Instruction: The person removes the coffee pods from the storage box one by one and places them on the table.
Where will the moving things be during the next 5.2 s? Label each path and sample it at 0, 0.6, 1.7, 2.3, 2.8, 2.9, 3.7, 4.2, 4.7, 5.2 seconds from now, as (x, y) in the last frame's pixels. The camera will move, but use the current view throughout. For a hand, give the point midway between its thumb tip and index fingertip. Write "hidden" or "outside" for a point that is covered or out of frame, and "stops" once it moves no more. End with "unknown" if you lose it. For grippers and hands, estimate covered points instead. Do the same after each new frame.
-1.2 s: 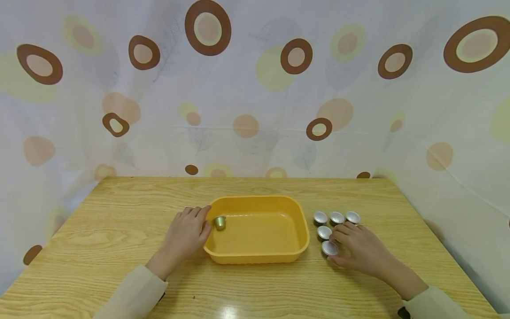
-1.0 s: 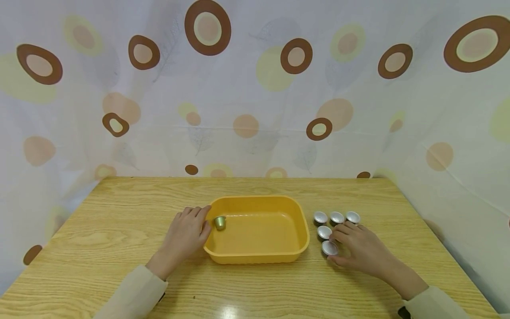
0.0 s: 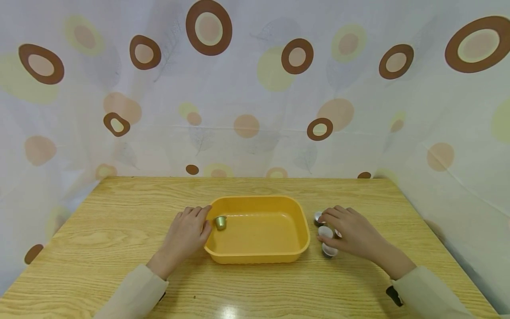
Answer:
right hand: (322, 228) (304, 219) (273, 221) (255, 219) (243, 219) (241, 219) (234, 218) (230, 220) (230, 223) (230, 225)

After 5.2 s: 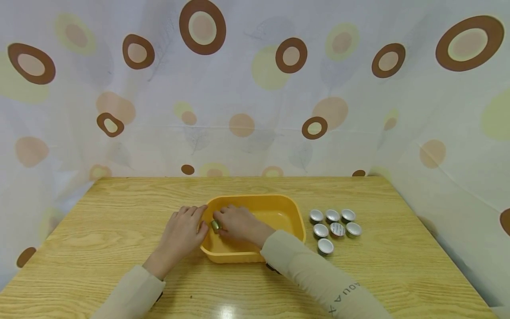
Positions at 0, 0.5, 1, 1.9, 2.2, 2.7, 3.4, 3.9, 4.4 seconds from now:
gold coffee pod with silver lid: (216, 226) (216, 227) (219, 229) (223, 231) (226, 232) (231, 228) (248, 224) (265, 221) (281, 216)
right hand: (226, 225) (225, 226) (226, 227) (229, 227) (232, 227) (236, 227) (252, 224) (267, 221) (282, 217)

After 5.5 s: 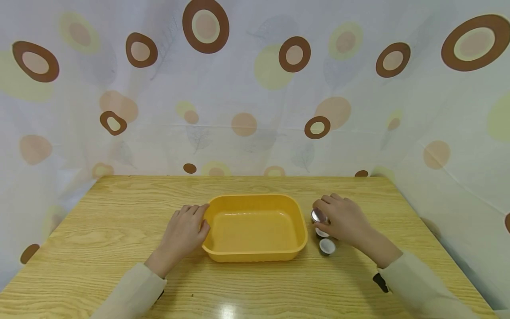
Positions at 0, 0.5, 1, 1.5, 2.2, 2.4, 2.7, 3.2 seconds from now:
gold coffee pod with silver lid: (320, 216) (333, 224) (340, 230) (342, 235) (343, 241) (343, 242) (343, 243) hidden
right hand: (318, 217) (331, 225) (339, 231) (341, 234) (342, 238) stops

